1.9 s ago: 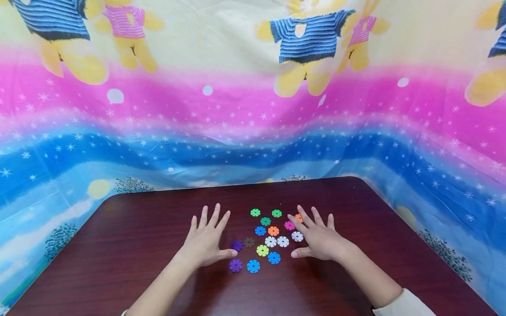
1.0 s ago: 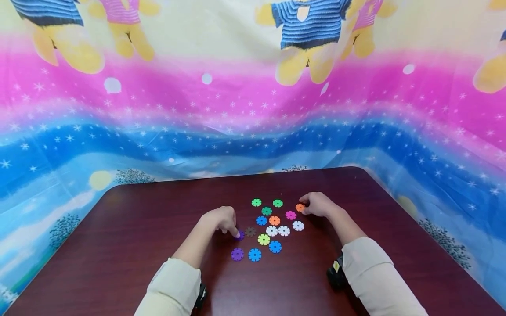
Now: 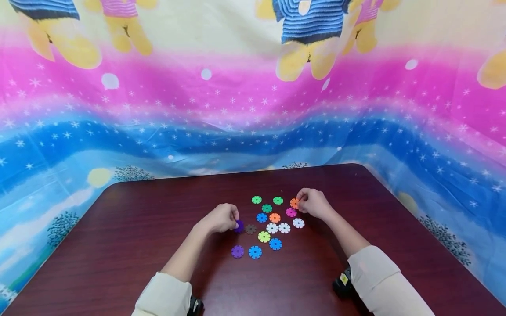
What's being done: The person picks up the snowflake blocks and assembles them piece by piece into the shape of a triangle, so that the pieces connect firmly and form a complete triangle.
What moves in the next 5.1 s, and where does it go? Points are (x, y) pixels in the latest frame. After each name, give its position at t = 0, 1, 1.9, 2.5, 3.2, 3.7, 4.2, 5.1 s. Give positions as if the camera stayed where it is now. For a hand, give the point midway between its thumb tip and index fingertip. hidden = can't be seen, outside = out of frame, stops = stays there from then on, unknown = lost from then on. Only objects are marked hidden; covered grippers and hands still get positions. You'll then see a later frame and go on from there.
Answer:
purple snowflake block: (239, 226) (256, 223) (255, 213) (255, 213) (247, 210) (242, 209) (244, 214) (246, 219)
orange snowflake block: (295, 204) (270, 220) (266, 211) (266, 213) (256, 209) (251, 208) (253, 212) (256, 218)
white snowflake block: (284, 228) (284, 228) (284, 228) (284, 228) (284, 228) (283, 227) (283, 226) (268, 216)
left hand: (239, 224) (255, 227) (256, 217) (256, 217) (247, 213) (242, 213) (244, 216) (246, 221)
right hand: (302, 203) (276, 220) (272, 212) (271, 213) (285, 221) (288, 228) (286, 224) (273, 216)

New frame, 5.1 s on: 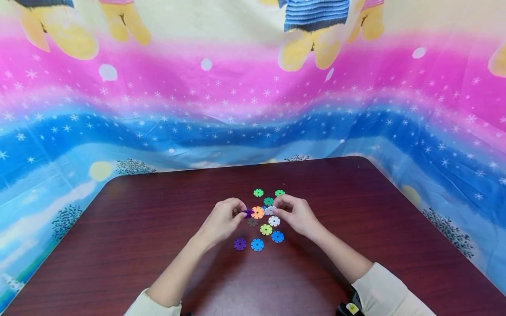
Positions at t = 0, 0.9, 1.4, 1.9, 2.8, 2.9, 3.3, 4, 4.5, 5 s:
orange snowflake block: (258, 212) (258, 211) (258, 209) (255, 215) (250, 217) (249, 217) (245, 216) (245, 217) (247, 218) (250, 220)
white snowflake block: (270, 211) (268, 210) (267, 209) (262, 212) (255, 212) (254, 212) (250, 212) (251, 212) (252, 213) (256, 215)
white snowflake block: hidden hidden hidden hidden (300, 216) (300, 216) (300, 216) (301, 215) (295, 214) (278, 214)
left hand: (248, 215) (249, 214) (250, 211) (261, 214) (254, 214) (253, 214) (250, 214) (250, 215) (251, 216) (255, 217)
right hand: (275, 210) (272, 211) (271, 208) (265, 213) (298, 205) (300, 208) (303, 216) (304, 216) (300, 211) (282, 213)

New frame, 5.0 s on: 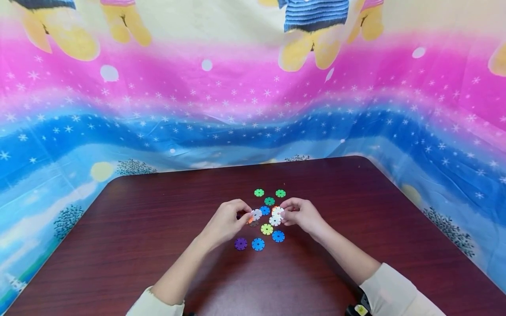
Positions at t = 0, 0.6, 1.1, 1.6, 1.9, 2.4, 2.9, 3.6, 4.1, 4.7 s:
white snowflake block: (278, 213) (270, 213) (268, 212) (267, 209) (266, 209) (266, 212) stops
right hand: (283, 212) (275, 212) (273, 212) (272, 209) (271, 208) (274, 204) (290, 193) (296, 204) stops

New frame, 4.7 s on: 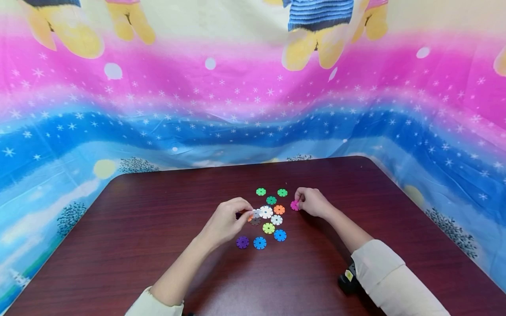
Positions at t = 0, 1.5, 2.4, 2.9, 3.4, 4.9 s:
orange snowflake block: (250, 219) (252, 221) (251, 223) (250, 221) (248, 209) (246, 185)
white snowflake block: (256, 214) (258, 216) (257, 219) (257, 216) (259, 209) (254, 190)
pink snowflake block: (295, 205) (280, 213) (277, 216) (276, 214) (278, 209) (267, 207)
left hand: (256, 215) (258, 218) (258, 220) (257, 218) (248, 194) (266, 206)
right hand: (300, 203) (285, 214) (281, 217) (280, 216) (282, 212) (273, 206)

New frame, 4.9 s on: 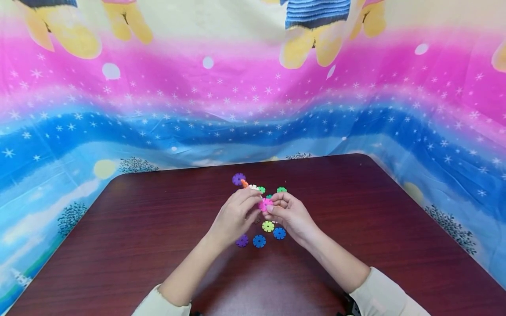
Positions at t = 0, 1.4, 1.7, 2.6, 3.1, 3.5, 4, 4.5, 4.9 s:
purple snowflake block: (239, 179) (243, 162) (244, 162) (242, 162) (243, 163) (245, 163) (248, 165) stops
orange snowflake block: (244, 183) (246, 172) (245, 172) (245, 171) (245, 171) (246, 173) (250, 175) stops
pink snowflake block: (266, 205) (251, 204) (252, 203) (251, 203) (252, 203) (253, 204) (255, 206) stops
light green snowflake block: (281, 190) (281, 190) (281, 190) (283, 190) (281, 193) (279, 194) (270, 202) (265, 203) (263, 205)
left hand: (264, 205) (252, 200) (251, 200) (251, 199) (251, 200) (252, 201) (255, 203) stops
right hand: (272, 204) (288, 186) (284, 188) (287, 189) (288, 191) (286, 194) (277, 203) (272, 206) (271, 209)

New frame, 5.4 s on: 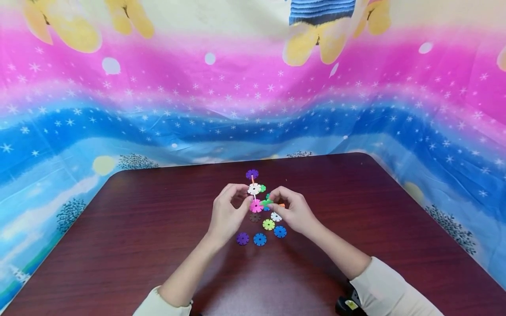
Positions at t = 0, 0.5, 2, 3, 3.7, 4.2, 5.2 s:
purple snowflake block: (252, 175) (248, 183) (240, 188) (239, 189) (239, 189) (238, 188) (238, 180)
orange snowflake block: (253, 181) (249, 187) (240, 191) (239, 191) (239, 191) (239, 190) (240, 186)
white snowflake block: (254, 189) (253, 193) (247, 195) (246, 197) (246, 196) (246, 196) (245, 192)
orange snowflake block: (281, 206) (281, 206) (279, 206) (281, 203) (276, 201) (272, 204) (269, 205)
left hand: (255, 195) (264, 209) stops
right hand: (270, 204) (268, 207) (282, 205) (286, 201) (280, 200) (276, 201) (273, 202)

